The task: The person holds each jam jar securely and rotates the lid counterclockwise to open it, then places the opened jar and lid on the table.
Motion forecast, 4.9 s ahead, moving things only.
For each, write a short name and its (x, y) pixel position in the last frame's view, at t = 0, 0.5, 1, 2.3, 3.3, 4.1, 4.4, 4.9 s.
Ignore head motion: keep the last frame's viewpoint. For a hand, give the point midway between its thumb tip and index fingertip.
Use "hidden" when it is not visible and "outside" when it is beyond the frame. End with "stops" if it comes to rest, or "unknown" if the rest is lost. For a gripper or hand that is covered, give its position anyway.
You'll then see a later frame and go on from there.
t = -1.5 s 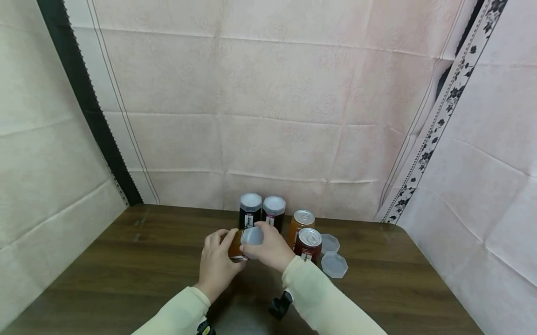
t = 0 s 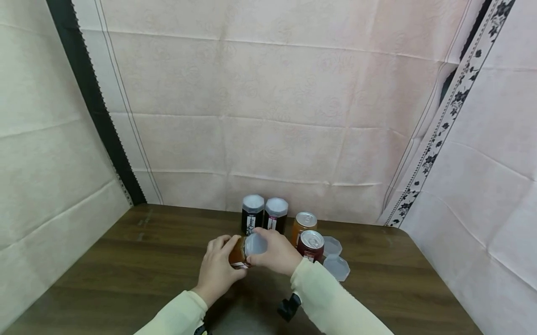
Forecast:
amber jam jar: (243, 252) (240, 252) (244, 252) (264, 259) (285, 270) (295, 272) (299, 271) (302, 270)
translucent plastic lid: (256, 245) (263, 243) (271, 242) (302, 243) (323, 253) (334, 262) (334, 265) (335, 271)
left hand: (242, 252) (239, 253) (241, 252) (263, 260) (283, 271) (293, 273) (298, 273) (302, 273)
right hand: (248, 244) (254, 240) (262, 237) (296, 236) (316, 248) (328, 258) (328, 261) (330, 266)

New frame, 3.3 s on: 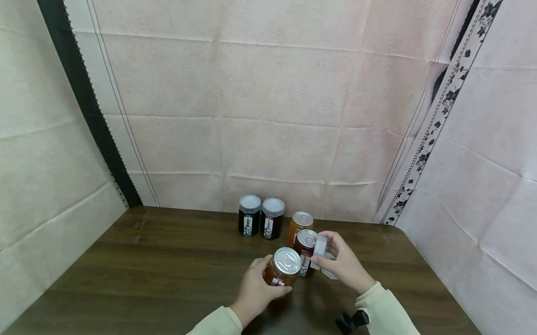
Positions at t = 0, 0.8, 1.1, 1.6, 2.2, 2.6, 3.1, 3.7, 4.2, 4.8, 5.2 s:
amber jam jar: (282, 269) (292, 271) (296, 270) (299, 269) (304, 272) (308, 273) stops
translucent plastic lid: (320, 251) (330, 260) (331, 264) (332, 270) (330, 273) (332, 274) (332, 275) (333, 279) (333, 284) stops
left hand: (280, 271) (290, 273) (295, 272) (299, 272) (305, 275) (308, 276) stops
right hand: (313, 246) (324, 257) (325, 259) (327, 265) (326, 270) (327, 270) (328, 272) (329, 276) (327, 280) stops

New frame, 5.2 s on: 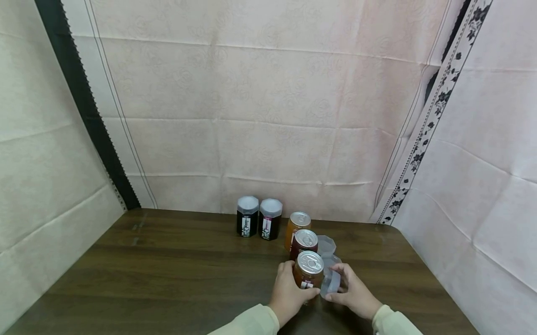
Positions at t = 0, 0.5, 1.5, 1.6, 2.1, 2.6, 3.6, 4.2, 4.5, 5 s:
right hand: (327, 282) (334, 284) (334, 291) (334, 291) (332, 293) (333, 293) (339, 282) (344, 260) (339, 254) (333, 250)

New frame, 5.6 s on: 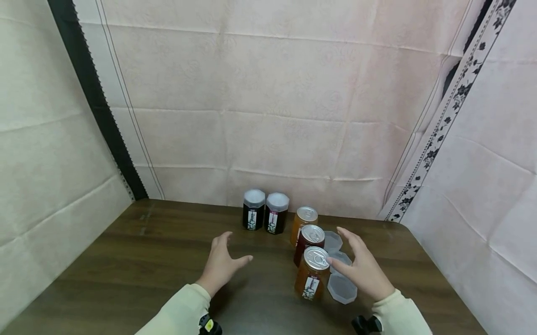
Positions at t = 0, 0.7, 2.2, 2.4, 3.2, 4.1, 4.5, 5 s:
left hand: (240, 244) (235, 231) (238, 217) (240, 216) (246, 211) (250, 208) stops
right hand: (330, 242) (310, 238) (284, 241) (280, 243) (273, 248) (267, 251) stops

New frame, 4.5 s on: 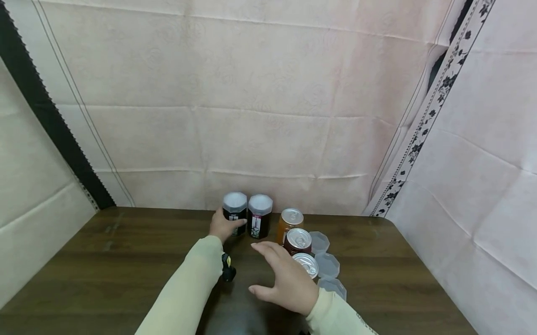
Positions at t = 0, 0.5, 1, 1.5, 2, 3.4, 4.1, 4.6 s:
dark jam jar: (235, 215) (234, 215) (232, 217) (226, 220) (218, 220) (217, 248) (217, 256) (217, 260)
translucent plastic lid: (235, 200) (235, 200) (233, 202) (227, 204) (218, 203) (219, 230) (224, 244) (227, 251)
left hand: (233, 213) (233, 213) (232, 213) (226, 213) (217, 214) (215, 239) (217, 253) (218, 259)
right hand: (249, 265) (248, 265) (250, 265) (254, 263) (253, 258) (254, 250) (240, 248) (229, 252)

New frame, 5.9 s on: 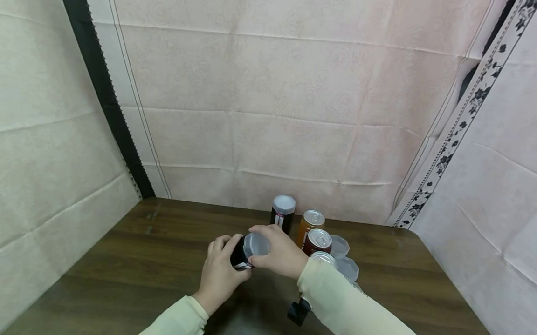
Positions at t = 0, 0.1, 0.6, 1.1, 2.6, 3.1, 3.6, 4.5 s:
dark jam jar: (243, 252) (243, 253) (244, 255) (249, 256) (249, 263) (248, 266) (247, 275) (244, 274)
translucent plastic lid: (257, 245) (257, 246) (259, 247) (263, 248) (264, 255) (263, 258) (264, 264) (282, 247)
left hand: (244, 252) (245, 253) (246, 255) (250, 256) (251, 263) (250, 265) (250, 270) (243, 268)
right hand: (248, 244) (247, 245) (249, 248) (253, 247) (254, 255) (254, 260) (254, 266) (275, 246)

